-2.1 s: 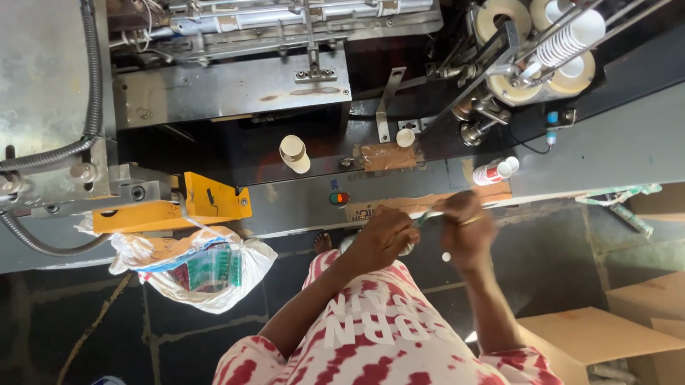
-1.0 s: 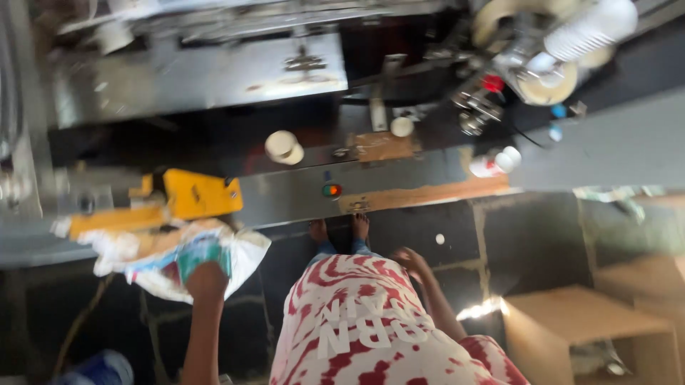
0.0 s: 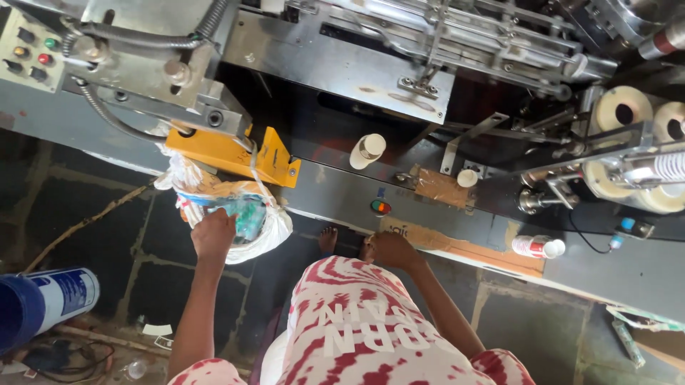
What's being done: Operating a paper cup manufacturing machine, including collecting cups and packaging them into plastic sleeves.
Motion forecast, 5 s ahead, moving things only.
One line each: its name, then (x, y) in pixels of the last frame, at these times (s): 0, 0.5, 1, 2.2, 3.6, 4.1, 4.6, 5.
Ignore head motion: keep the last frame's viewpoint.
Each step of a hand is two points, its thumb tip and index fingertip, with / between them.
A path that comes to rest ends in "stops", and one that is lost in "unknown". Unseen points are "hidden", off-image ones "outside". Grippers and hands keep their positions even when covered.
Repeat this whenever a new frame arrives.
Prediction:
clear green-printed plastic sleeve: (244, 217) (262, 222) (211, 232) (433, 222) (369, 255) (391, 258) (375, 242) (385, 233)
left hand: (232, 217)/(226, 223) (262, 242)/(266, 242) (238, 244)/(230, 241) (359, 223)/(362, 221) (369, 241)/(364, 240) (357, 302)/(365, 299) (364, 272)/(354, 270) (381, 217)/(372, 202)
right hand: (371, 254)/(371, 243) (267, 248)/(262, 240) (278, 236)/(270, 220) (488, 204)/(480, 199) (370, 262)/(377, 255) (388, 315)/(374, 304) (388, 277)/(390, 256) (413, 208)/(409, 207)

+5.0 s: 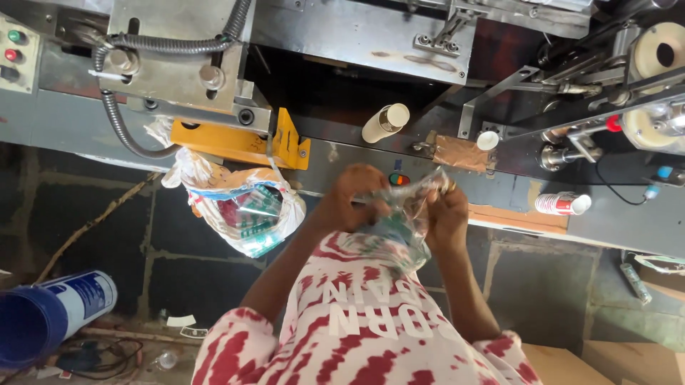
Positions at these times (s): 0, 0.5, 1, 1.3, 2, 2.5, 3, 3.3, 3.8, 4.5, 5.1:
stack of paper cups: (385, 123) (385, 118) (353, 196) (384, 201) (345, 199) (412, 225) (404, 230) (407, 225) (412, 216) (530, 270) hidden
clear green-printed plastic sleeve: (398, 219) (386, 98) (374, 169) (409, 170) (373, 194) (412, 219) (404, 222) (407, 204) (412, 208) (528, 265) hidden
left hand: (394, 204)/(383, 189) (365, 116)/(363, 115) (391, 120)/(390, 110) (421, 191)/(419, 172) (401, 195)/(398, 176) (410, 220)/(422, 219) (401, 201)/(399, 205) (407, 202)/(408, 206) (413, 205)/(414, 197) (338, 227)/(328, 223) (255, 209)/(244, 208)
right hand: (425, 190)/(420, 190) (384, 133)/(402, 119) (366, 163)/(368, 163) (433, 119)/(436, 117) (412, 205)/(410, 186) (412, 189)/(409, 188) (405, 207)/(400, 210) (409, 203)/(406, 198) (426, 200)/(422, 187) (518, 276)/(523, 286) (413, 240)/(409, 235)

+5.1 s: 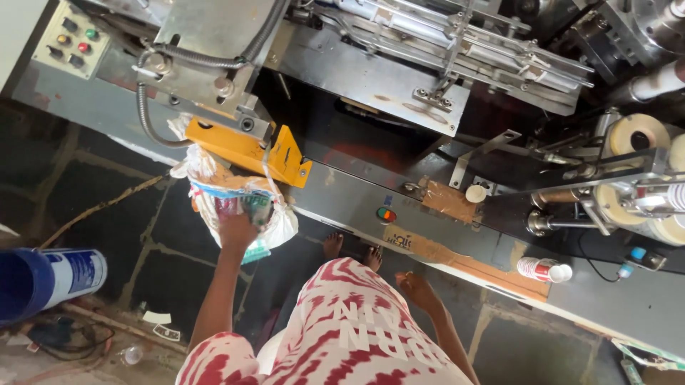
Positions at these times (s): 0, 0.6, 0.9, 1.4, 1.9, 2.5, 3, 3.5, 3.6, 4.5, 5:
clear green-printed plastic sleeve: hidden (256, 220) (254, 231) (269, 224) (432, 235) (439, 207) (477, 213) (443, 233) (424, 228) (406, 264) (436, 259)
left hand: (256, 222)/(246, 219) (245, 209)/(244, 212) (243, 231)/(243, 228) (263, 257)/(263, 234) (408, 268)/(399, 268) (353, 174)/(354, 177) (429, 235)/(454, 201) (357, 189)/(355, 192) (356, 184)/(358, 189) (408, 245)/(409, 240) (393, 303)/(380, 284)
right hand: (402, 281)/(399, 276) (334, 247)/(331, 234) (250, 226)/(245, 210) (304, 236)/(288, 206) (482, 229)/(492, 217) (542, 244)/(548, 244) (460, 225)/(442, 224) (579, 272)/(522, 276) (498, 264)/(490, 260) (401, 280)/(406, 271) (439, 322)/(451, 316)

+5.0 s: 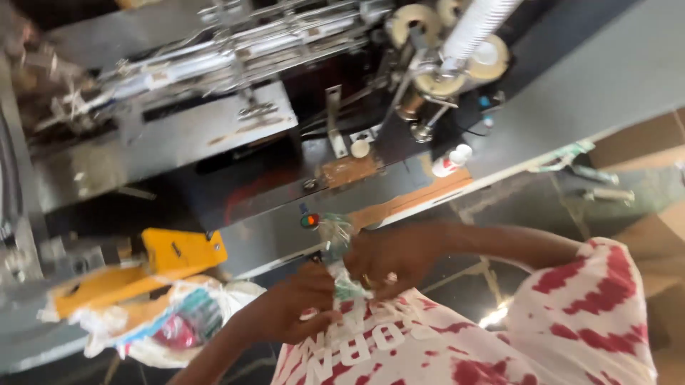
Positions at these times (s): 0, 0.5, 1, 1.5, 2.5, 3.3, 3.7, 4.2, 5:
clear green-printed plastic sleeve: (340, 257) (357, 224) (342, 241) (323, 253) (337, 247) (347, 225) stops
stack of paper cups: (471, 27) (457, 24) (452, 17) (409, 83) (325, 211) (318, 224) (321, 225) (318, 224) (314, 227)
few nested paper cups: hidden hidden hidden hidden (449, 51) (449, 51) (457, 48) (453, 45) (461, 38)
left hand: (337, 320)/(318, 315) (335, 273)/(347, 265) (319, 268)/(329, 256) (303, 259)/(309, 249) (327, 235)/(311, 211) (332, 235)/(317, 217) (335, 234)/(320, 217) (333, 234)/(318, 218) (330, 238)/(315, 222)
right hand: (380, 302)/(385, 287) (441, 42)/(458, 17) (436, 41)/(451, 6) (484, 59)/(480, 3) (322, 238)/(314, 202) (473, 17)/outside (448, 45)/(467, 26) (437, 55)/(459, 29) (444, 54)/(462, 26)

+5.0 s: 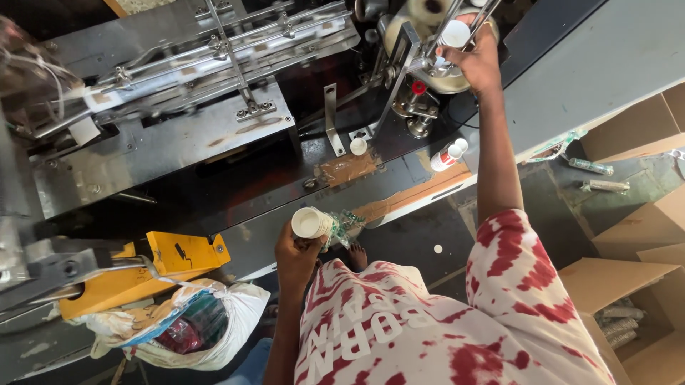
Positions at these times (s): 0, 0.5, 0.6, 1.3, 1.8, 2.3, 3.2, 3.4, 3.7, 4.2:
clear green-printed plastic sleeve: (342, 227) (339, 227) (338, 231) (315, 248) (333, 221) (311, 227) (354, 252) (356, 239) (357, 231) (354, 232)
stack of paper cups: (310, 225) (308, 222) (307, 222) (310, 246) (331, 241) (267, 272) (357, 258) (358, 247) hidden hidden
few nested paper cups: (455, 35) outside (463, 32) (307, 238) hidden hidden hidden hidden hidden hidden
left hand: (326, 235)/(311, 219) (323, 234)/(308, 218) (322, 233)/(306, 215) (319, 254)/(298, 224) (363, 249)/(347, 215) (317, 228)/(305, 222) (341, 251)/(339, 230) (348, 239)/(340, 233) (350, 230)/(349, 232) (352, 230)/(354, 230)
right hand: (438, 52)/(457, 23) (467, 21)/(478, 0) (469, 30)/(478, 12) (334, 254)/(309, 239) (315, 219)/(316, 220) (346, 193)/(347, 198) (345, 202)/(343, 209) (354, 225)/(353, 229) (354, 224)/(352, 226) (358, 223)/(353, 215)

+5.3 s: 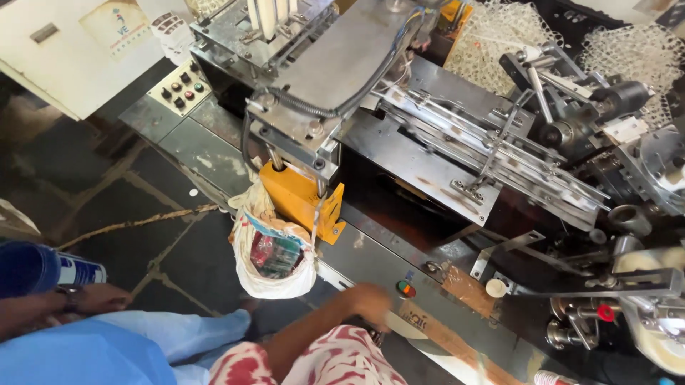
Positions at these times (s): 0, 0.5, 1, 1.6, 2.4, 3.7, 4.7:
clear green-printed plastic sleeve: hidden hidden (287, 258) (290, 252) (328, 313) (395, 303) (379, 342)
left hand: (380, 322)/(380, 313) (290, 263)/(285, 260) (283, 249)/(284, 248) (275, 255)/(274, 251) (364, 295)/(350, 274) (376, 265)/(374, 256) (398, 320)/(397, 317)

